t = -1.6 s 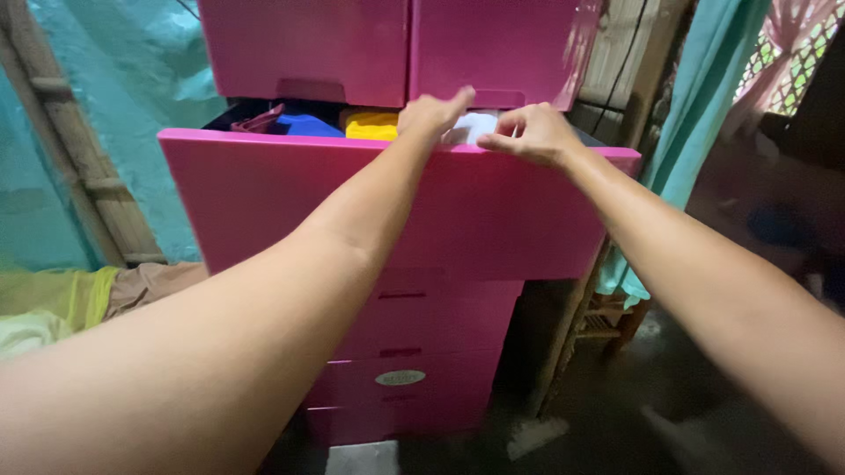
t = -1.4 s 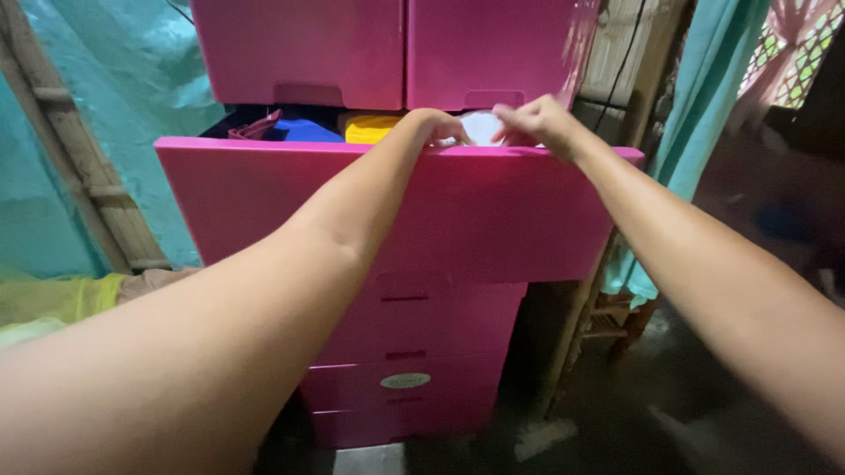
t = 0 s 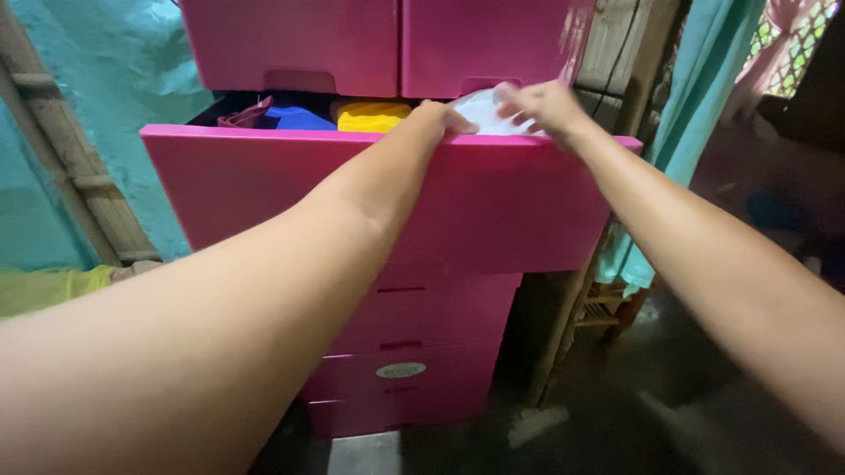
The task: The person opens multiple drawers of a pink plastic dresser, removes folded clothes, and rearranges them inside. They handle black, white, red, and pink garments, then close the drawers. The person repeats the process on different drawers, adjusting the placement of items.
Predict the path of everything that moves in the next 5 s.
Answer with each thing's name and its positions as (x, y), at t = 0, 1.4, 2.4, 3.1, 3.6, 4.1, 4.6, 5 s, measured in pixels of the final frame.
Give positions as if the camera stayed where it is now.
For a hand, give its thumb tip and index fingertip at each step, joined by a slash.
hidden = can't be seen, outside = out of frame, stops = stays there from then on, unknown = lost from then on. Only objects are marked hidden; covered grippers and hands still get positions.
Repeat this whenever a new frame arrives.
white garment: (488, 113) (487, 131) (499, 120) (498, 121) (469, 124) (456, 124) (482, 125) (473, 126)
left hand: (475, 133)/(452, 134) (484, 156)/(471, 152) (476, 142)/(447, 144) (467, 125)/(456, 129) (460, 112)/(456, 118) (436, 103)/(424, 107) (457, 145)/(453, 144) (449, 145)/(443, 147)
right hand: (509, 92)/(509, 113) (487, 131)/(493, 125) (514, 131)/(526, 140) (537, 136)/(550, 124) (469, 137)/(480, 121) (462, 114)/(478, 134) (451, 123)/(452, 116) (474, 125)/(475, 112)

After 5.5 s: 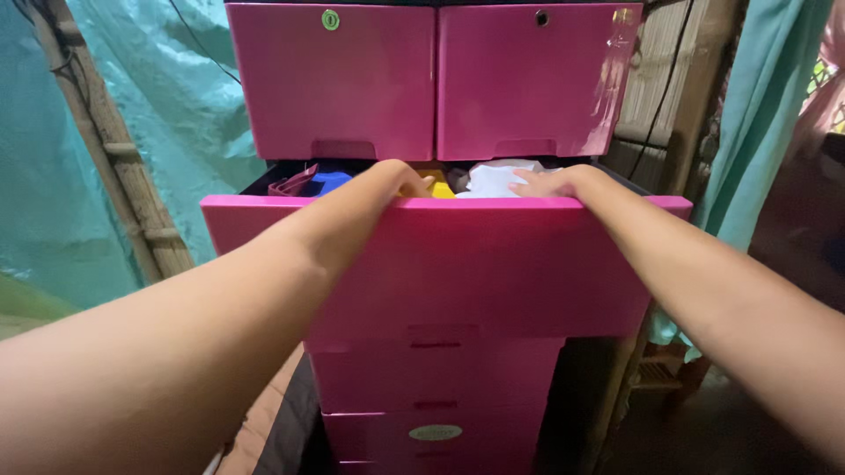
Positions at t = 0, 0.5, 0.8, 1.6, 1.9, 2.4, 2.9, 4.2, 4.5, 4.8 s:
white garment: (502, 179) (503, 178) (501, 177) (494, 178) (492, 178) (486, 177) (484, 177) (511, 177) (511, 176) (518, 186)
left hand: (437, 211)/(430, 185) (331, 176)/(306, 154) (330, 174)/(294, 164) (365, 198)/(355, 208) (364, 205)/(359, 215) (364, 207)/(356, 218) (365, 207)/(358, 212) (499, 169)/(471, 174) (479, 186)/(478, 184) (390, 199)/(391, 194)
right hand: (512, 188)/(518, 170) (517, 186)/(522, 169) (512, 185)/(518, 168) (490, 209)/(476, 189) (497, 192)/(487, 175) (487, 163)/(483, 178) (482, 159)/(494, 188) (525, 184)/(520, 176) (534, 194)/(525, 183) (509, 185)/(501, 178)

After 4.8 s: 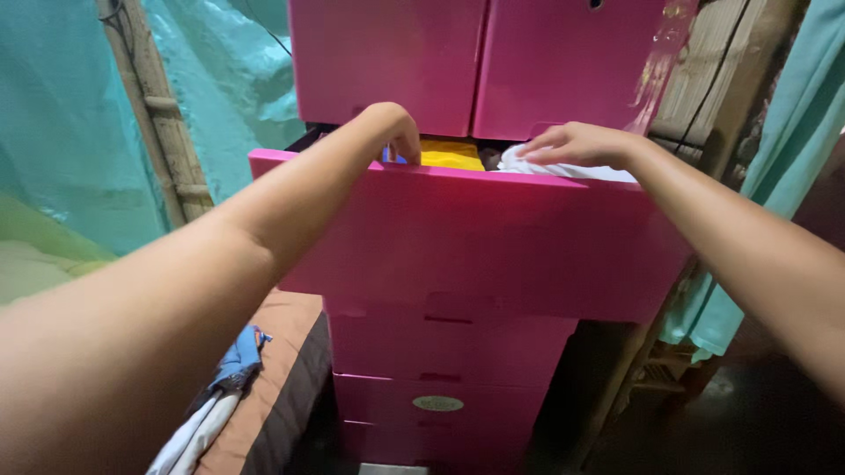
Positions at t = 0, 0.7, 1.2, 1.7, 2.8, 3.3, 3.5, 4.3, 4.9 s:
wide pink plastic drawer: (465, 241) (465, 241) (465, 241) (465, 241) (465, 241) (465, 241) (465, 241) (461, 243) (473, 199)
white garment: (541, 164) (540, 152) (526, 155) (560, 151) (525, 161) (532, 157) (535, 157) (541, 160) hidden
left hand: (412, 169)/(412, 165) (372, 157)/(384, 147) (434, 152)/(409, 154) (574, 144)/(563, 142) (450, 129)/(430, 122) (396, 169)/(363, 170) (386, 162)/(352, 172) (354, 138)/(319, 86) (374, 107)/(346, 59)
right hand: (533, 162)/(525, 155) (543, 134)/(538, 126) (528, 136)/(531, 181) (571, 153)/(580, 155) (539, 166)/(543, 152) (539, 166)/(542, 146) (540, 165)/(544, 161) (604, 161)/(624, 122) (586, 124)/(608, 87)

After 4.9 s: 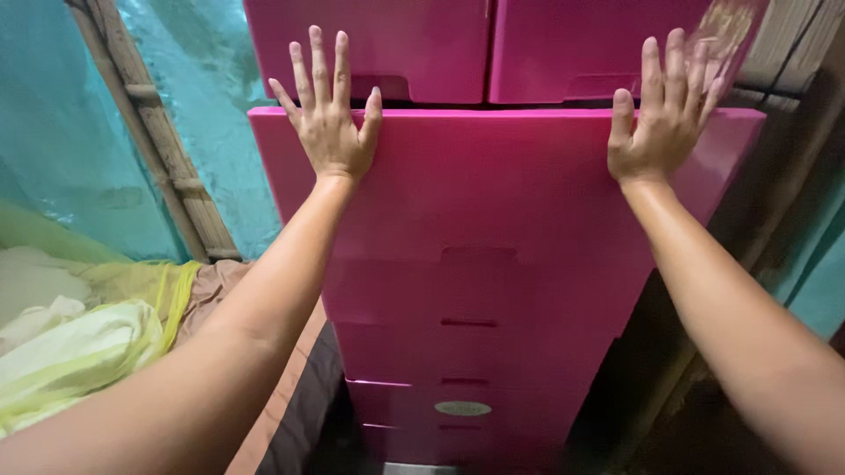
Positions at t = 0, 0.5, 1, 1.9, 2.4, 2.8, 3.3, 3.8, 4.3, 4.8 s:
wide pink plastic drawer: (488, 185) (484, 174) (485, 163) (474, 155) stops
wide pink plastic drawer: (475, 293) (475, 293) (475, 293) (479, 258) (473, 288) (476, 289) (473, 327) (475, 343) (471, 350) (471, 350)
black T-shirt: hidden hidden hidden hidden hidden hidden (457, 255) (457, 255) (457, 255) (471, 273)
right hand: (620, 88)/(647, 40) (608, 79)/(635, 34) (598, 99)/(642, 72) (523, 271)/(489, 311) (516, 296)/(511, 317) (460, 248)/(481, 225) (462, 291)/(484, 272) (464, 309)/(486, 288) (511, 270)/(527, 271) (499, 308)/(515, 319)

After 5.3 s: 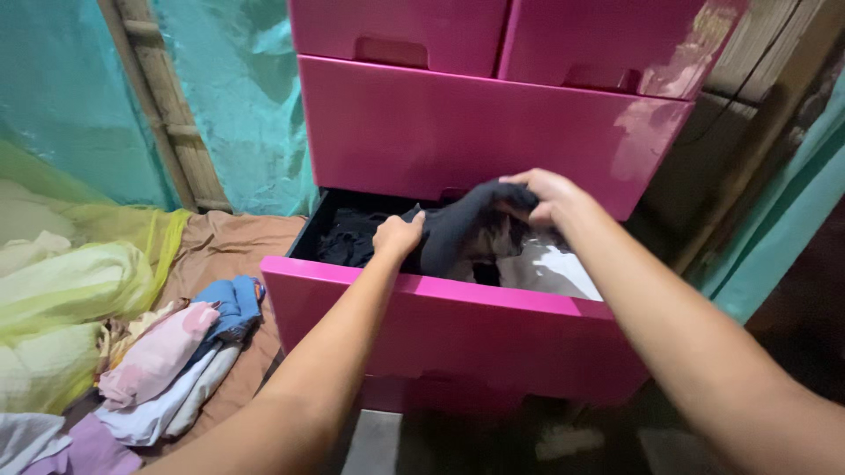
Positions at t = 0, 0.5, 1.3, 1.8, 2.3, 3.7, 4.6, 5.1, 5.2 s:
black T-shirt: (462, 222) (503, 207) (489, 251) (477, 234) (465, 126) (506, 207) (492, 207) (498, 222) (489, 246)
left hand: (423, 215)/(401, 227) (447, 202)/(452, 201) (442, 231)/(445, 234) (430, 208)/(439, 211) (391, 206)/(416, 221) (474, 138)/(489, 157) (410, 172)/(453, 194) (450, 222)/(449, 231) (449, 251)/(444, 256)
right hand: (505, 179)/(499, 184) (544, 143)/(533, 155) (506, 227)/(538, 224) (485, 232)/(484, 214) (490, 58)/(476, 84) (498, 133)/(482, 158) (539, 200)/(530, 204) (544, 206)/(537, 222) (531, 231)/(539, 247)

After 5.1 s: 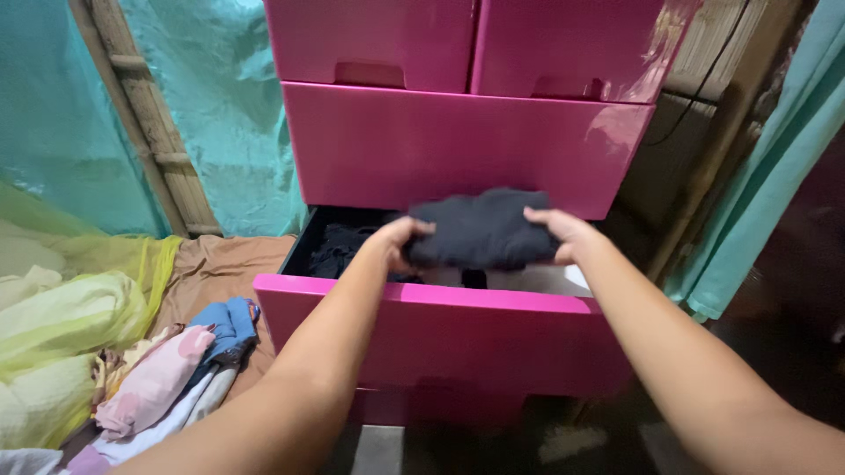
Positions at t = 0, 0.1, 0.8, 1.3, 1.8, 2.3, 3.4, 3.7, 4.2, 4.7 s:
black T-shirt: (478, 231) (472, 254) (467, 258) (454, 257) (454, 257) (454, 257) hidden hidden hidden hidden
crumpled black garment: (341, 249) (341, 249) (341, 249) (341, 249) (373, 246) (385, 256) (429, 259) (414, 239) (410, 232) (435, 205)
left hand: (436, 234)/(435, 242) (437, 262)/(432, 268) (418, 278)/(415, 285) (374, 233)/(366, 228) (363, 266)/(334, 256) (406, 201)/(394, 211) (392, 250)/(383, 242) (423, 166)/(418, 170) (401, 120)/(401, 124) (350, 102)/(336, 95)
right hand: (524, 213)/(519, 228) (514, 238)/(523, 253) (504, 261)/(523, 242) (480, 263)/(493, 280) (474, 274)/(487, 285) (455, 241)/(454, 249) (465, 241)/(482, 222) (449, 250)/(450, 239) (471, 253)/(468, 232) (518, 163)/(527, 152)

